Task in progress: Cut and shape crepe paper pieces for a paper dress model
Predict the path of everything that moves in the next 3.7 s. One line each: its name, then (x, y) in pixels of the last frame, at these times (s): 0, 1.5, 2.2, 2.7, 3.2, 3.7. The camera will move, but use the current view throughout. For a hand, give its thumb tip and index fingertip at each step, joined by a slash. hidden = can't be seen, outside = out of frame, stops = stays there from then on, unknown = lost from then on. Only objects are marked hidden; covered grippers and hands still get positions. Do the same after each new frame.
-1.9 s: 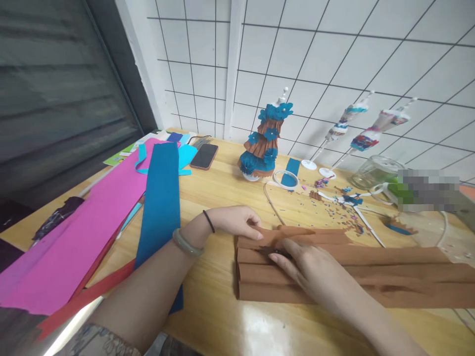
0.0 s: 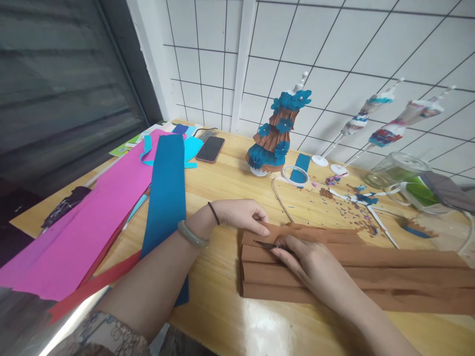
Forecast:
thread snips scissors: (275, 246) (266, 244) (266, 244) (265, 244) (267, 250) (311, 326)
narrow brown crepe paper strip: (315, 234) (311, 234) (310, 235) (309, 235) (310, 235) (308, 220)
left hand: (271, 238)/(262, 235) (271, 241)/(262, 237) (273, 244)/(263, 237) (271, 238)/(264, 238) (270, 237)/(262, 235) (278, 216)/(270, 217)
right hand: (276, 249)/(279, 257) (266, 249)/(264, 248) (264, 249)/(264, 249) (262, 248)/(262, 247) (263, 254)/(262, 254) (308, 340)/(305, 316)

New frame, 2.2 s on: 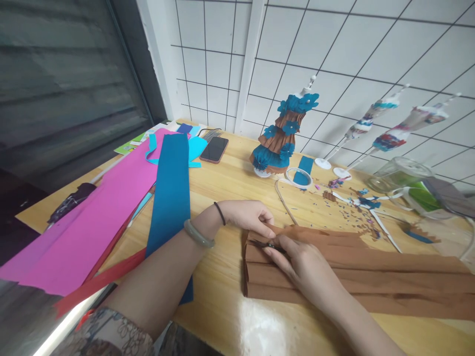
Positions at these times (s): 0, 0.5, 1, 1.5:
thread snips scissors: (270, 245) (269, 245) (271, 250) (315, 327)
narrow brown crepe paper strip: (315, 236) (314, 237) (315, 236) (313, 221)
left hand: (278, 245)/(267, 237) (276, 239)/(269, 238) (275, 238)/(266, 236) (283, 217)/(276, 218)
right hand: (268, 250)/(268, 250) (266, 249)/(266, 247) (268, 255)/(266, 254) (313, 341)/(309, 318)

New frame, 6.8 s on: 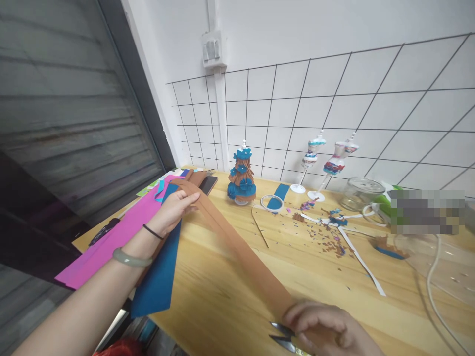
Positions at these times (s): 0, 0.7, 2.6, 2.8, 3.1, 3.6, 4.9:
narrow brown crepe paper strip: (236, 245) (238, 241) (242, 243) (237, 240) (234, 236) stops

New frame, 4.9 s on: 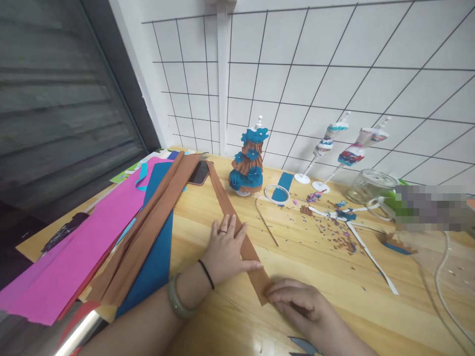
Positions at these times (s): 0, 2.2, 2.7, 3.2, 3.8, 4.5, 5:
narrow brown crepe paper strip: (239, 231) (241, 232) hidden hidden (239, 230) (237, 223) (238, 219)

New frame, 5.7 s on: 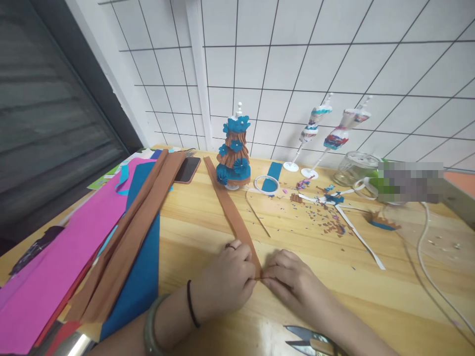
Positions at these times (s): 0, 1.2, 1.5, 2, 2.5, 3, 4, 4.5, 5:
left hand: (253, 280)/(249, 285) (251, 277)/(240, 291) (250, 277)/(239, 290) (249, 283)/(242, 292) (257, 283)/(242, 291) (253, 282)/(240, 289) (255, 280)/(245, 284) stops

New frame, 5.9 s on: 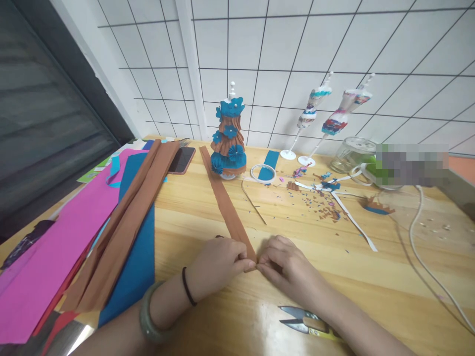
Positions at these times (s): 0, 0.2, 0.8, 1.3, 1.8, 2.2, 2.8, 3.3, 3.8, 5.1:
left hand: (254, 264)/(242, 270) (254, 266)/(241, 270) (255, 264)/(242, 270) (254, 263)/(241, 270) (256, 265)/(242, 269) (251, 268)/(242, 269) (249, 270)/(243, 271) (248, 266)/(241, 270) (250, 278)/(247, 274) (251, 276)/(246, 285)
right hand: (262, 264)/(263, 270) (261, 264)/(262, 269) (261, 264)/(262, 269) (261, 264)/(263, 269) (262, 263)/(263, 269) (261, 262)/(262, 269) (268, 275)/(254, 280) (269, 276)/(249, 275) (264, 270)/(254, 272) (261, 272)/(262, 282)

